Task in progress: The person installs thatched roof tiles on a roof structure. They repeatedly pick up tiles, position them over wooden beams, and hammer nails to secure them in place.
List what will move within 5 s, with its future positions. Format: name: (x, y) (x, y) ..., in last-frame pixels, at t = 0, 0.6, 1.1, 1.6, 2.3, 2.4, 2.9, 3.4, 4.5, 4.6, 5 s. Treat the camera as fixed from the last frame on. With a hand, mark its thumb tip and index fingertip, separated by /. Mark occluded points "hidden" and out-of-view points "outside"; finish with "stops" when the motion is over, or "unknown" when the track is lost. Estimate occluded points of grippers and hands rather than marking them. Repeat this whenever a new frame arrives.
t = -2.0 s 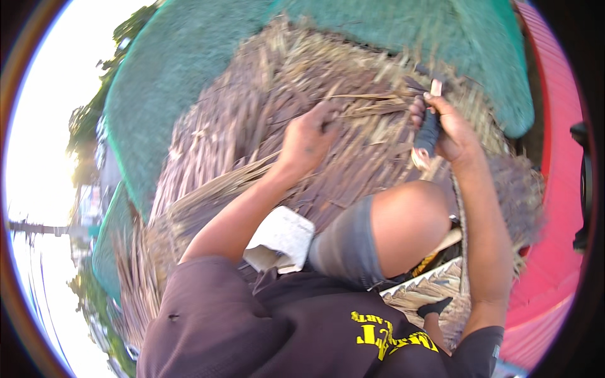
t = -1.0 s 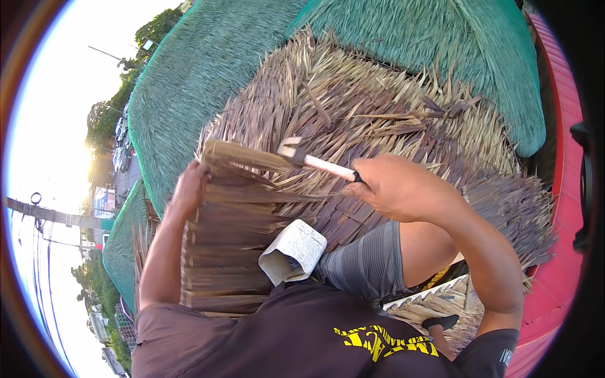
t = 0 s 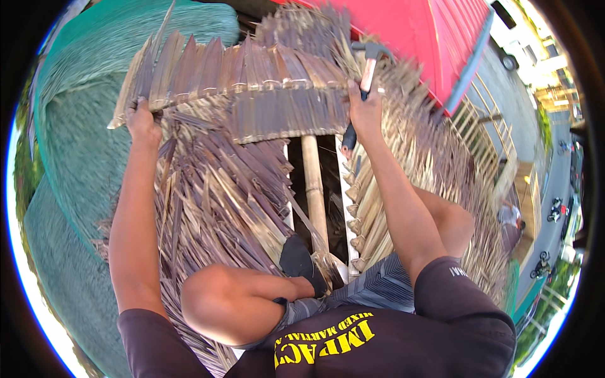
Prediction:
claw hammer with black grip: (364, 90) (362, 134) (360, 141) (356, 150) (361, 143) (347, 160) (342, 164) (326, 173) (297, 148) (296, 155) (297, 155)
palm thatch tile: (241, 74) (310, 101) (313, 107) (309, 113) (306, 116) (310, 114) (310, 111) (307, 112) (295, 116) stops
left hand: (143, 97)/(142, 94) (250, 132)/(245, 131) (295, 139)/(293, 135) (334, 148)/(332, 144) (321, 151)/(329, 135) (321, 153)/(328, 139) (333, 170)/(334, 162) (280, 151)/(280, 146) (274, 153)/(275, 144) stops
right hand: (349, 83)/(353, 86) (347, 130)/(364, 128) (345, 146)/(360, 144) (351, 155)/(355, 158) (351, 151)/(354, 149) (345, 160)/(348, 165) (346, 150)/(340, 155) (323, 160)/(319, 171) (295, 157)/(301, 158) (294, 160)/(301, 161) (298, 156)/(302, 153)

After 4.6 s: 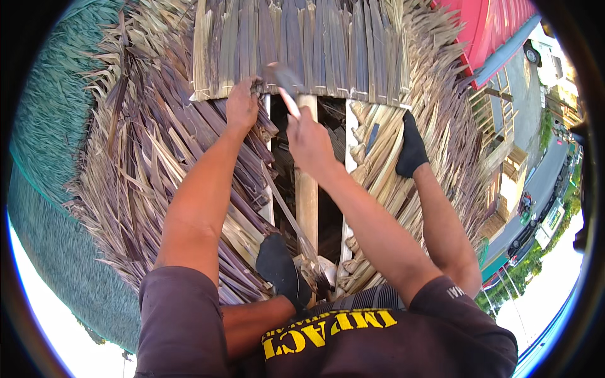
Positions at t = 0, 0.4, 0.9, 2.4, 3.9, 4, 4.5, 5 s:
claw hammer with black grip: (292, 108) (293, 107) (312, 117) outside outside outside outside (181, 223)
palm thatch tile: (301, 49) (300, 48) (278, 54) stops
palm thatch tile: hidden hidden hidden outside outside outside (127, 359) hidden
left hand: (253, 95)/(256, 79) (252, 96)/(254, 80) (249, 101)/(252, 93) outside outside outside unknown
right hand: (288, 117)/(299, 118) (294, 110)/(302, 105) (304, 89)/(302, 107) outside outside outside outside (116, 240)/(132, 149)

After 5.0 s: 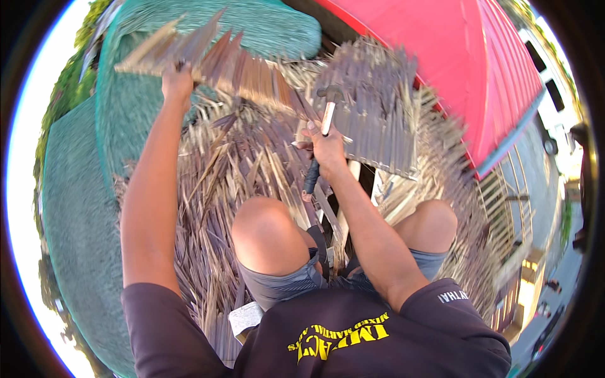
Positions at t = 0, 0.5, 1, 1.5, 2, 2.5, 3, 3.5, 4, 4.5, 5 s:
claw hammer with black grip: (322, 137) (392, 145) (398, 176) (388, 183) (391, 191) (386, 191) (401, 183) (384, 182) (207, 207) (207, 297) (188, 277)
palm thatch tile: (232, 71) (338, 107) (367, 136) (362, 147) (362, 146) (364, 145) (358, 148) (361, 127) stops
left hand: (191, 63)/(188, 61) (301, 99)/(299, 95) (334, 150)/(333, 148) (369, 173)/(368, 168) (374, 177)/(373, 174) (373, 178)/(369, 176) (364, 171)/(362, 172) (340, 177)/(337, 175) (198, 292)/(201, 290) (259, 309)/(253, 303) (252, 318)/(252, 313)
right hand: (310, 123)/(317, 116) (387, 128)/(389, 132) (390, 167)/(395, 169) (381, 177)/(390, 180) (388, 197)/(390, 199) (382, 198)/(386, 201) (392, 188)/(395, 191) (382, 187)/(385, 190) (239, 211)/(237, 195) (220, 298)/(221, 286) (203, 281)/(208, 269)

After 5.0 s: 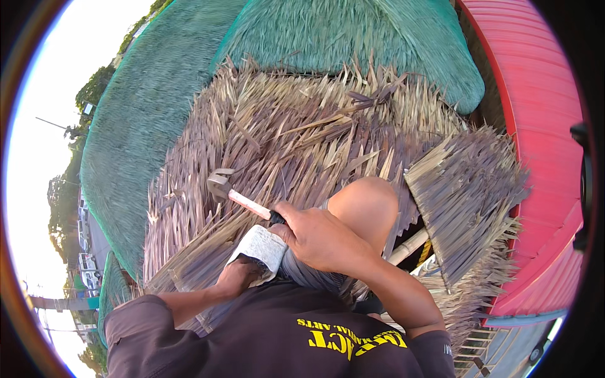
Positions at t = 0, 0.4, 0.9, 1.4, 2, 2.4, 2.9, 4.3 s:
claw hammer with black grip: (260, 210) (355, 142) (472, 184) (434, 244) (416, 235) (426, 231) (426, 223) (260, 133)
palm thatch tile: (463, 198) (463, 198) (463, 198) (463, 198) (453, 213) (448, 214) (450, 213) (468, 190)
small bunch of dark nails: hidden (307, 180) (450, 185) (414, 235) (419, 200) (416, 210) (416, 204) hidden
left hand: (254, 274)/(258, 270) (298, 166)/(305, 174) (455, 179)/(453, 187) (417, 235)/(418, 237) (418, 202)/(423, 198) (415, 211)/(417, 208) (409, 205)/(418, 201) (254, 193)/(253, 193)
right hand: (274, 227)/(285, 219) (340, 190)/(346, 173) (452, 191)/(457, 190) (426, 243)/(425, 246) (408, 242)/(409, 247) (419, 236)/(421, 240) (418, 230)/(421, 235) (270, 158)/(290, 157)

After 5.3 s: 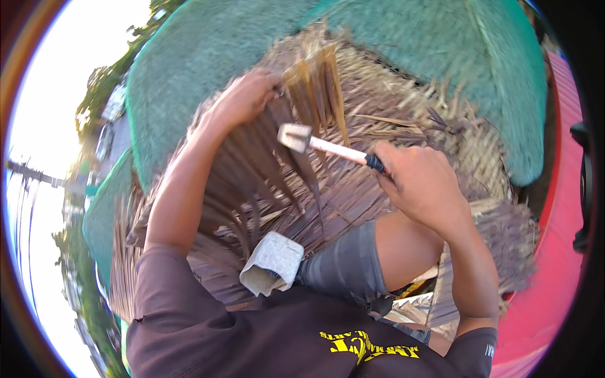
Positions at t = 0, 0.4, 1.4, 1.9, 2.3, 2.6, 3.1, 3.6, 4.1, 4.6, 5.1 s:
claw hammer with black grip: (354, 156) (508, 214) (415, 310) (408, 304) (422, 310) (415, 306) (414, 308) (434, 317) (428, 294) (442, 272) (442, 269)
palm thatch tile: (251, 156) (457, 142) (462, 268) (459, 270) (455, 268) (454, 268) (449, 265) (448, 264) (462, 271) stops
left hand: (274, 96)/(278, 89) (497, 97)/(497, 90) (435, 249)/(435, 248) (430, 262)/(430, 261) (424, 292)/(426, 291) (424, 291)/(426, 291) (427, 279)/(421, 274) (422, 278)/(416, 277) (429, 282)/(430, 283) (439, 244)/(440, 242) (431, 246)/(432, 244)
right hand: (383, 172)/(394, 164) (495, 220)/(494, 233) (411, 307)/(405, 307) (405, 300)/(400, 304) (412, 308)/(409, 313) (407, 305)/(405, 310) (408, 307)/(405, 311) (425, 311)/(423, 315) (431, 286)/(428, 288) (436, 276)/(433, 276) (434, 274)/(434, 277)

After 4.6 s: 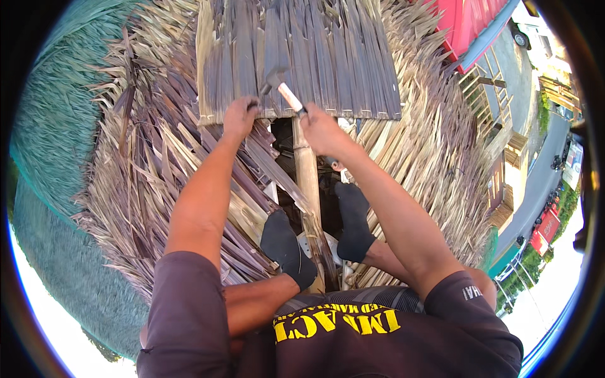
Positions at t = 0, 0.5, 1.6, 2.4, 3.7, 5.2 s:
claw hammer with black grip: (298, 107) (291, 115) (287, 126) (231, 87) outside outside
palm thatch tile: (298, 61) (291, 66) (264, 62) stops
loose dried palm leaf strip: hidden (275, 174) (275, 174) (100, 101) hidden hidden
left hand: (257, 106)/(255, 101) (262, 116)/(260, 111) (244, 120)/(248, 100) (90, 143)/(68, 122) (299, 330)/(294, 326) (292, 377)/(292, 377)
right hand: (303, 122)/(306, 119) (297, 134)/(304, 127) (292, 139)/(301, 134) (226, 109)/(249, 101) outside outside

